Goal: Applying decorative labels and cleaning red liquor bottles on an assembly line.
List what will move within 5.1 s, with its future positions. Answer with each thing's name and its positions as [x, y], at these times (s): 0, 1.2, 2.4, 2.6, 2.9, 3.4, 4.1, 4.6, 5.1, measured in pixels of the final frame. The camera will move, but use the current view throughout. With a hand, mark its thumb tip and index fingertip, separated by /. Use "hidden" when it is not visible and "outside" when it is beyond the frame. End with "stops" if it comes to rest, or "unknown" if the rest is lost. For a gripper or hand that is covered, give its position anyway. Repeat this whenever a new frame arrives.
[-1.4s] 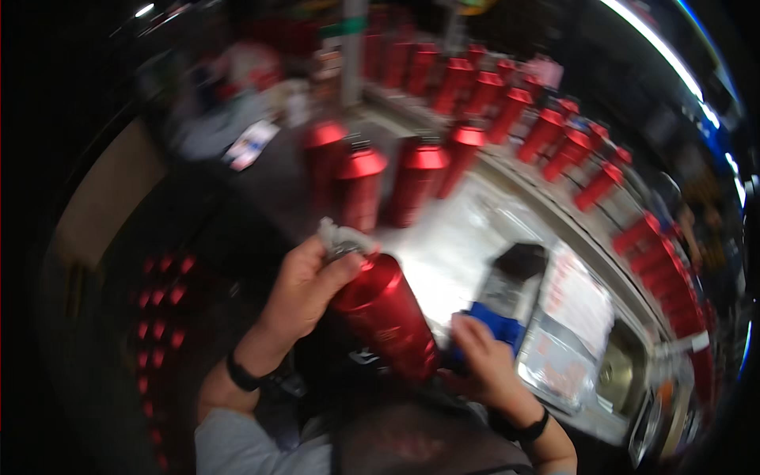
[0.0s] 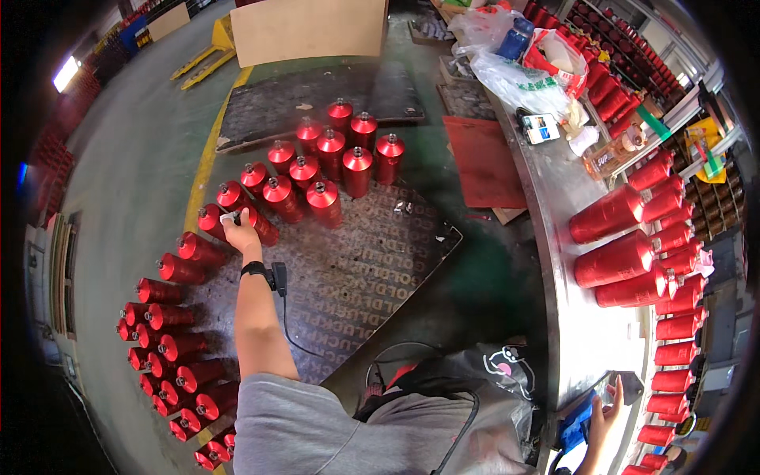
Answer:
red liquor bottle: [324, 203] [312, 219] [234, 247] [281, 272] [281, 272] hidden hidden hidden hidden
red liquor bottle: [632, 289] [632, 289] [632, 289] [632, 289] [632, 289] [632, 289] [633, 274] [606, 387] [594, 387]
left hand: [246, 208]/[235, 215] [303, 211]/[288, 211] [216, 213]/[201, 224] [316, 188]/[306, 186] [589, 297]/[604, 267] [648, 275]/[658, 236] [641, 273]/[650, 235] [648, 357]/[638, 363] [631, 385]/[623, 369]
right hand: [599, 398]/[623, 377] [597, 405]/[620, 385] [598, 402]/[620, 384] [592, 406]/[615, 388] [590, 431]/[612, 416] [584, 452]/[601, 443] [588, 445]/[604, 436] [585, 433]/[624, 404] [576, 426]/[615, 400]

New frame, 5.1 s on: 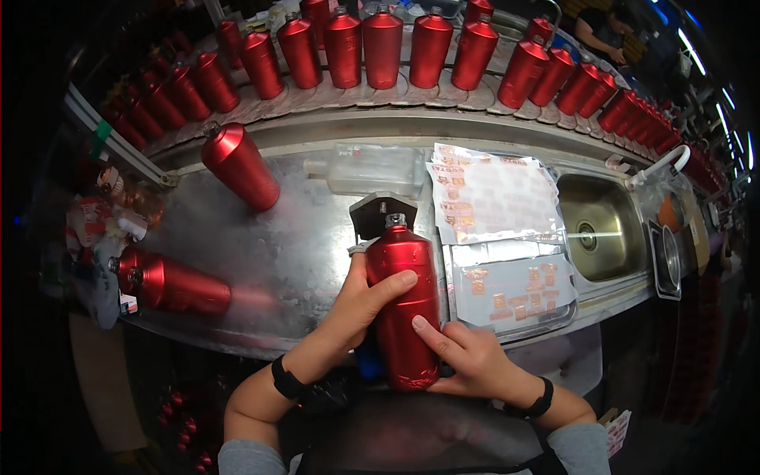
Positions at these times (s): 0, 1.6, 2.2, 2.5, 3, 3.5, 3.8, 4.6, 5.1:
red liquor bottle: [404, 304] [347, 276] [329, 266] [330, 264] [325, 262] [317, 259] [309, 254] [317, 255] [320, 258]
gold label decal: hidden hidden [501, 197] [536, 199] [551, 224] [349, 222] [282, 226] [308, 237] [309, 236]
dark blue squeegee: hidden hidden [517, 243] [555, 236] [565, 243] [390, 237] [321, 240] [348, 272] [337, 259]
left hand: [412, 270]/[397, 246] [340, 269]/[331, 228] [317, 253]/[320, 227] [317, 252]/[317, 226] [314, 247]/[311, 220] [296, 251]/[296, 215] [274, 236]/[285, 205] [290, 241]/[296, 214] [296, 247]/[299, 219]
right hand: [423, 381]/[415, 320] [451, 198]/[440, 183] [518, 207]/[528, 208] [549, 207]/[553, 214] [567, 213]/[570, 214] [371, 222]/[378, 215] [304, 221]/[304, 210] [321, 237]/[340, 230] [310, 250]/[340, 232]

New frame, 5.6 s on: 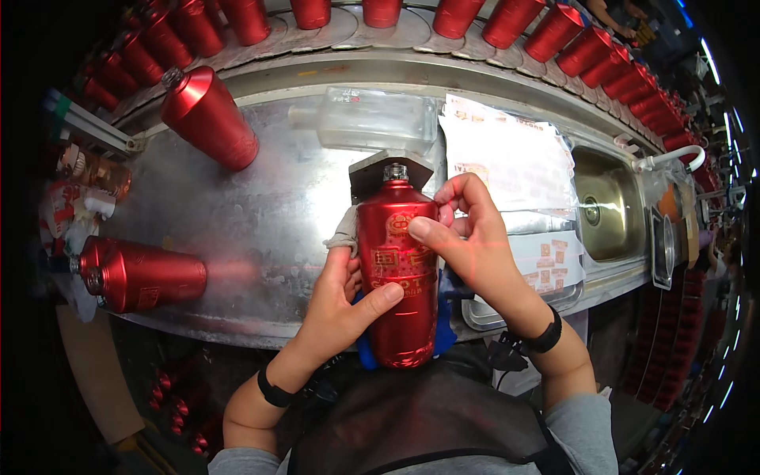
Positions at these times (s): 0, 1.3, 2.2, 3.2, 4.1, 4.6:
dark blue squeegee: [455, 283] [437, 287] [439, 285] [442, 285] hidden hidden
left hand: [400, 290]/[366, 217] [403, 286]/[374, 225] [408, 278]/[380, 226] [408, 284]/[385, 241] [400, 222]/[383, 188] [404, 220]/[385, 189]
right hand: [411, 224]/[439, 204] [402, 236]/[433, 201] [409, 226]/[435, 205] [404, 241]/[436, 205] [412, 231]/[431, 205] [420, 229]/[433, 205]

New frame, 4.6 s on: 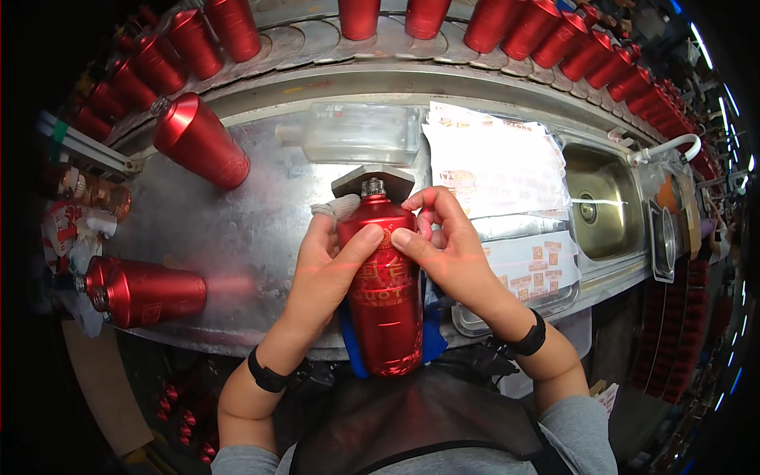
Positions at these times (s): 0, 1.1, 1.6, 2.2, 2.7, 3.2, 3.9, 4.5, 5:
left hand: [375, 228]/[361, 199] [374, 292]/[346, 231] [368, 290]/[346, 232] [391, 292]/[355, 234] [375, 282]/[352, 234] [381, 289]/[353, 236] [366, 287]/[348, 235] [362, 281]/[347, 232] [338, 274]/[348, 238]
right hand: [393, 237]/[407, 213] [391, 304]/[421, 214] [398, 299]/[421, 214] [392, 278]/[414, 211] [393, 265]/[417, 213] [387, 265]/[418, 212] [387, 297]/[420, 225] [383, 295]/[419, 224] [391, 284]/[419, 220]

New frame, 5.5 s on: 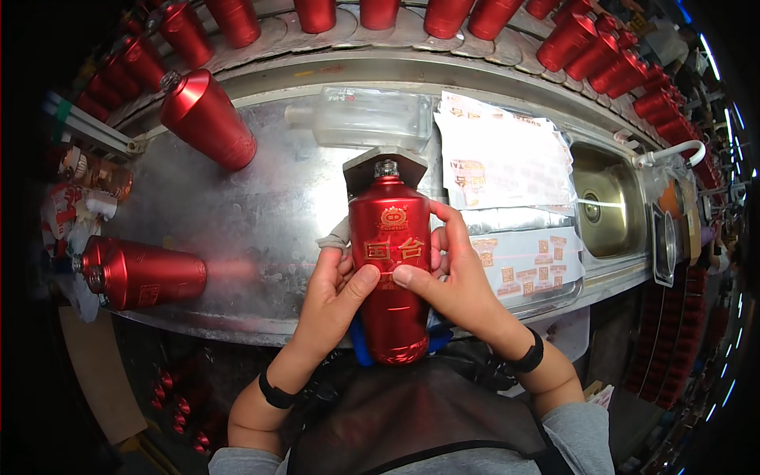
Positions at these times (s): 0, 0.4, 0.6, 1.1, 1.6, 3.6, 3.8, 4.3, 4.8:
left hand: [375, 267]/[358, 218] [389, 287]/[360, 221] [377, 274]/[357, 218] [385, 271]/[347, 206] [409, 246]/[366, 197] [376, 236]/[354, 192] [375, 238]/[351, 194] [401, 247]/[364, 201] [392, 242]/[364, 200]
right hand: [395, 269]/[429, 206] [400, 287]/[429, 207] [404, 279]/[427, 207] [420, 268]/[427, 203] [414, 250]/[426, 203] [406, 246]/[426, 208] [400, 252]/[425, 209] [414, 241]/[423, 205] [421, 236]/[423, 208]

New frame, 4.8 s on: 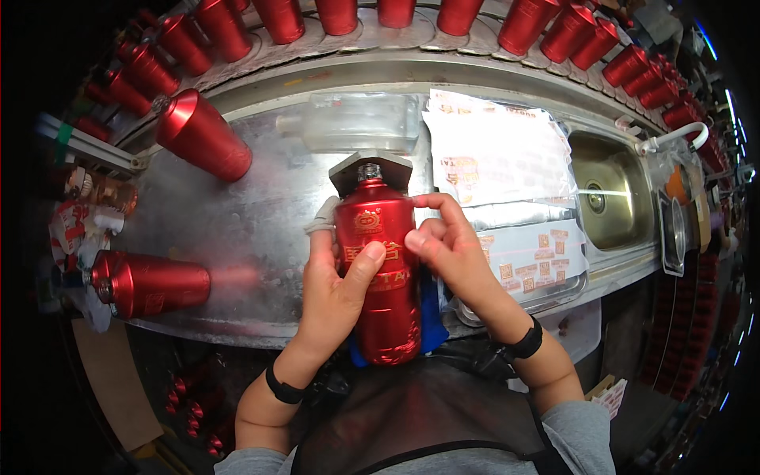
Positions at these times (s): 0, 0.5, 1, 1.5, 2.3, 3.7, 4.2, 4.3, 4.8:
gold label decal: [372, 249] [387, 253] [391, 253] [389, 251] [391, 250] [381, 254] [374, 251] stops
dark blue squeegee: hidden [438, 253] [438, 202] [407, 224] [374, 220] [410, 263] [428, 260] [429, 260] [438, 263]
left hand: [376, 244]/[351, 204] [363, 264]/[336, 208] [366, 264]/[343, 211] [363, 260]/[341, 207] [346, 266]/[338, 225] [399, 306]/[356, 233] [393, 306]/[344, 230] stops
right hand: [407, 236]/[411, 208] [435, 255]/[450, 201] [423, 202]/[429, 175] [401, 233]/[400, 208] [370, 224]/[355, 196] [406, 250]/[421, 235] [423, 241]/[436, 232] [421, 239]/[436, 230] [439, 243]/[454, 235]

